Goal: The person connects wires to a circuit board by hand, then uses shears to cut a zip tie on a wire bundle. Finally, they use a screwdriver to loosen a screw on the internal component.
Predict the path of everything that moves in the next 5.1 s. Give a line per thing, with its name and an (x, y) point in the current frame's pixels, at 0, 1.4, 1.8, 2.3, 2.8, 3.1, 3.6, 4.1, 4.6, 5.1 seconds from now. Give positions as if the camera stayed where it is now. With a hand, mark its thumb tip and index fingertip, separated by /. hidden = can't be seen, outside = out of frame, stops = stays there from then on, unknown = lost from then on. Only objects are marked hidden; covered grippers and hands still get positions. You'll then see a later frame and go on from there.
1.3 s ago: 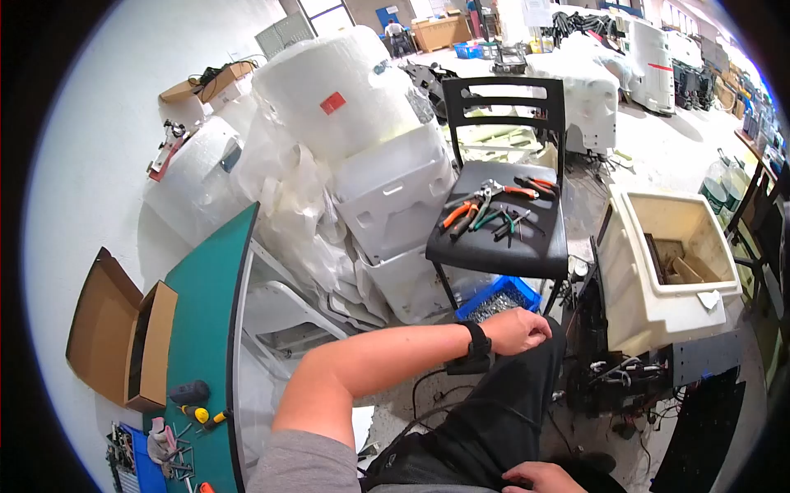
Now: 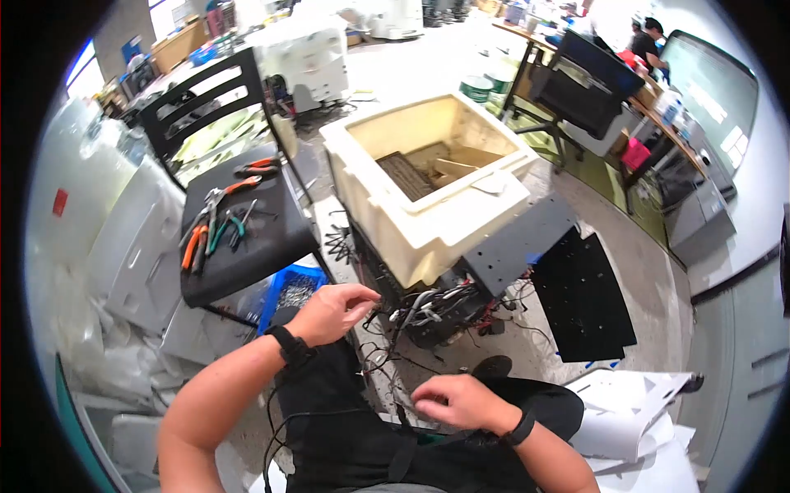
black wire bundle with white labels: (432, 303) (448, 299) (451, 291) (444, 288) (436, 282) (433, 280) (418, 278) (422, 278) (419, 278) (415, 278)
left hand: (371, 306)/(374, 298) (442, 305)/(443, 293) (440, 286)/(435, 280) (435, 275)/(432, 279) (435, 275)/(431, 278) (465, 302)/(460, 276) (458, 282)/(455, 273) (468, 284)/(467, 281) (459, 277)/(456, 272) (461, 290)/(469, 286)
right hand: (422, 406)/(419, 397) (444, 328)/(448, 312) (481, 317)/(479, 309) (499, 279)/(499, 271) (509, 296)/(513, 283) (507, 310)/(507, 301) (509, 291)/(514, 279) (502, 289)/(498, 284) (500, 284)/(493, 276) (506, 278)/(501, 271)

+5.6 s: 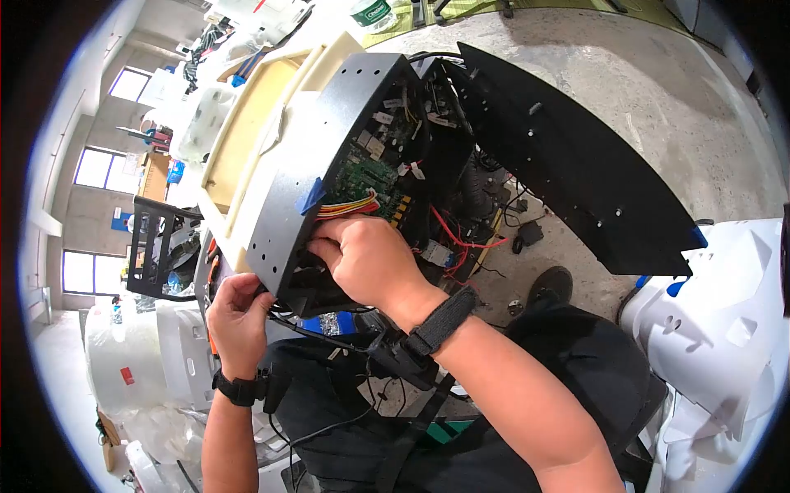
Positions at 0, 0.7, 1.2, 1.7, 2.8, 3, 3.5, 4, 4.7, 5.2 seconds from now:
black wire bundle with white labels: (272, 303) (270, 304) (289, 290) (327, 281) (346, 296) (338, 293) (338, 291) (317, 300) (313, 302) (317, 309)
left hand: (267, 295)/(255, 281) (277, 307)/(264, 290) (280, 304)/(259, 283) (302, 329)/(286, 308) (286, 357)/(275, 317) (259, 335)/(265, 316) (272, 334)/(273, 319) (251, 330)/(256, 330) (253, 328)/(258, 324) (257, 329)/(262, 334)
right hand: (315, 243)/(318, 240) (308, 275)/(320, 270) (325, 280)/(335, 261) (355, 301)/(363, 281) (309, 360)/(312, 337) (303, 354)/(312, 334) (297, 359)/(304, 337) (242, 346)/(241, 339) (257, 325)/(257, 323) (260, 325)/(260, 324)

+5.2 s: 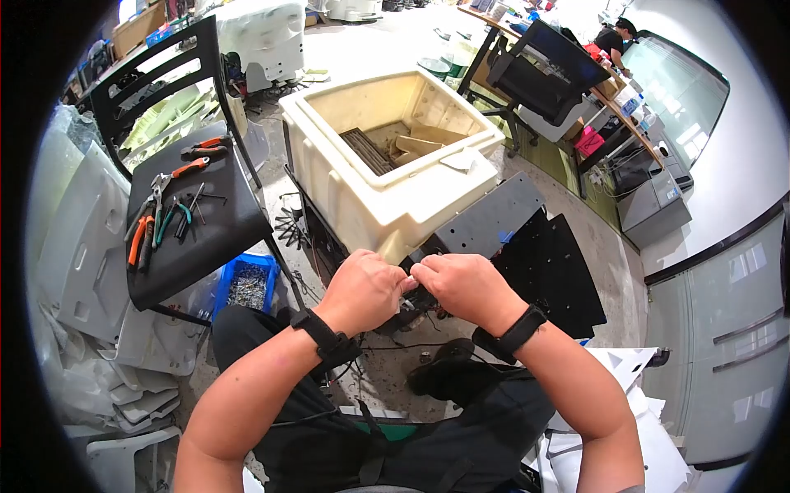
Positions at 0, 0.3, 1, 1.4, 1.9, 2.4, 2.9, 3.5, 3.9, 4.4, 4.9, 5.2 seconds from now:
green-handled metal shears: (152, 205) (152, 205) (152, 205) (152, 205) (152, 205) (154, 200) (202, 238) (405, 351) (463, 383) (493, 379) (483, 383) (477, 384)
black wire bundle with white labels: (410, 291) (408, 296) (415, 292) (396, 297) (411, 281) (411, 281) (411, 281) (411, 281) (411, 281) (411, 281) (414, 270) (410, 271)
left hand: (409, 283)/(394, 289) (408, 294)/(398, 296) (415, 290)/(404, 284) (320, 253)/(316, 254) (161, 222)/(159, 221) (162, 208)/(153, 213) (130, 187)/(126, 198) (384, 381)/(390, 388) (463, 399)/(466, 392) (459, 279)/(462, 262) (433, 275)/(440, 259) (427, 287)/(424, 264)
right hand: (429, 283)/(432, 282) (432, 287)/(434, 286) (431, 287)/(430, 283) (432, 294)/(419, 273) (421, 350)/(408, 339) (412, 350)/(400, 338) (413, 372)/(400, 359) (458, 427)/(395, 388) (477, 431)/(441, 393) (496, 407)/(476, 377) (486, 407)/(467, 381) (477, 407)/(458, 381)

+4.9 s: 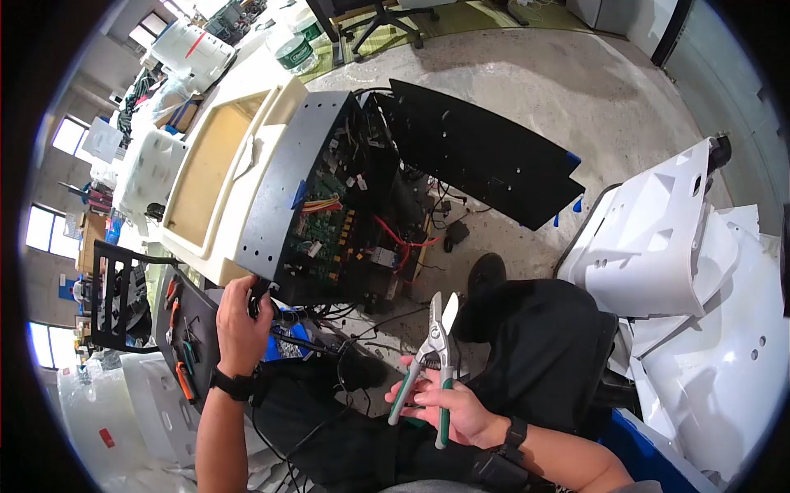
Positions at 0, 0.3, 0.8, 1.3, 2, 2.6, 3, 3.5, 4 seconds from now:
green-handled metal shears: (434, 351) (415, 362) (380, 376) (373, 372) (366, 371) (369, 358) (348, 362) (350, 354) (312, 370)
black wire bundle with white labels: (262, 298) (265, 299) (259, 294) (272, 286) (272, 280) (281, 281) (268, 291) (268, 284) (261, 305)
left hand: (264, 297)/(254, 282) (276, 307)/(249, 296) (253, 321)/(246, 301) (260, 314)/(249, 295) (259, 309)/(244, 288) (263, 311)/(262, 300) (256, 313)/(240, 292) (247, 307)/(238, 300) (247, 370)/(232, 356)
right hand: (418, 396)/(403, 362) (403, 401)/(391, 368) (377, 414)/(369, 380) (374, 413)/(368, 376) (367, 411)/(360, 377) (370, 404)/(362, 370) (345, 407)/(349, 366) (346, 400)/(350, 366) (311, 427)/(309, 369)

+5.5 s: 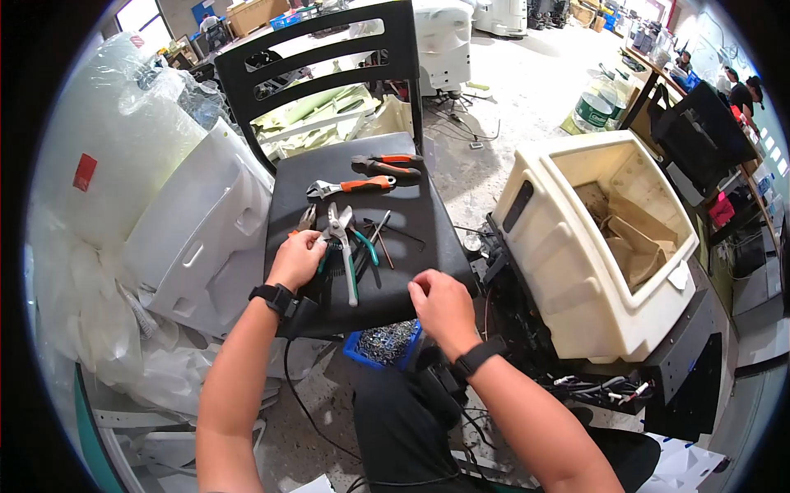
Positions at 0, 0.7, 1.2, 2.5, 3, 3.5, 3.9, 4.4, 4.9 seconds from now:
thin copper-colored hex key: (385, 250) (386, 256) (382, 232) (578, 437) (608, 427) (609, 430) (615, 429) stops
left hand: (321, 243)/(319, 239) (323, 257)/(320, 242) (324, 255)/(322, 243) (549, 444)/(553, 437) (581, 438)/(597, 431) (585, 444)/(595, 438) (585, 448)/(597, 441) (581, 449)/(584, 446) (583, 444)/(594, 437)
right hand: (415, 284)/(420, 283) (402, 268)/(413, 266) (387, 217)/(389, 217) (573, 426)/(563, 419) (609, 408)/(598, 402) (610, 410)/(600, 404) (611, 410)/(600, 405) (594, 424)/(582, 422) (596, 419)/(583, 423)

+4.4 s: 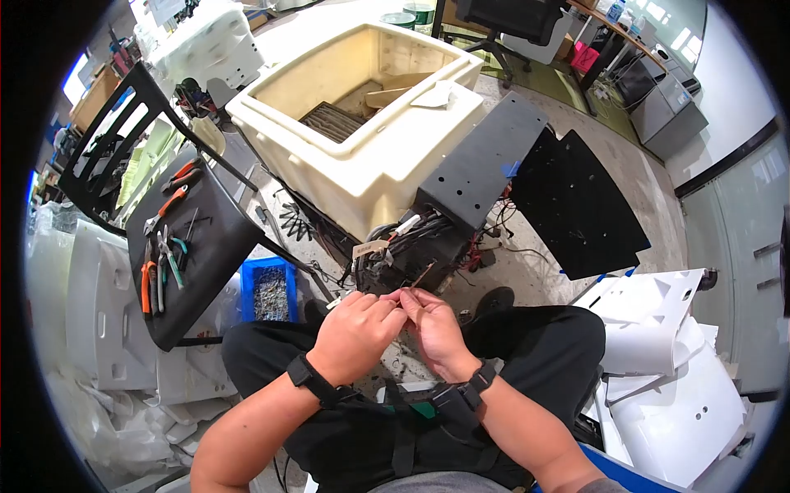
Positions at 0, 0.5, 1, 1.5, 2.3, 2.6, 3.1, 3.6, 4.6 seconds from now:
thin copper-colored hex key: (416, 282) (411, 284) (408, 286) (381, 305) (393, 332) (398, 329) (408, 329) (410, 332) (409, 297)
black L-shaped hex key: (201, 221) (201, 221) (201, 221) (201, 221) (201, 221) (201, 221) (201, 221) (209, 209) (381, 316)
left hand: (390, 327)/(393, 323) (382, 320)/(385, 306) (385, 322)/(378, 315) (373, 316)/(368, 311) (184, 261)/(182, 262) (181, 248)/(179, 249) (188, 221)/(185, 213) (198, 210)/(206, 198) (381, 321)/(378, 313)
right hand: (405, 293)/(388, 296) (402, 287)/(387, 297) (402, 286)/(389, 292) (395, 298)/(383, 297) (389, 323)/(383, 329) (396, 320)/(392, 325) (404, 318)/(399, 322) (402, 319)/(399, 324) (412, 281)/(396, 286)

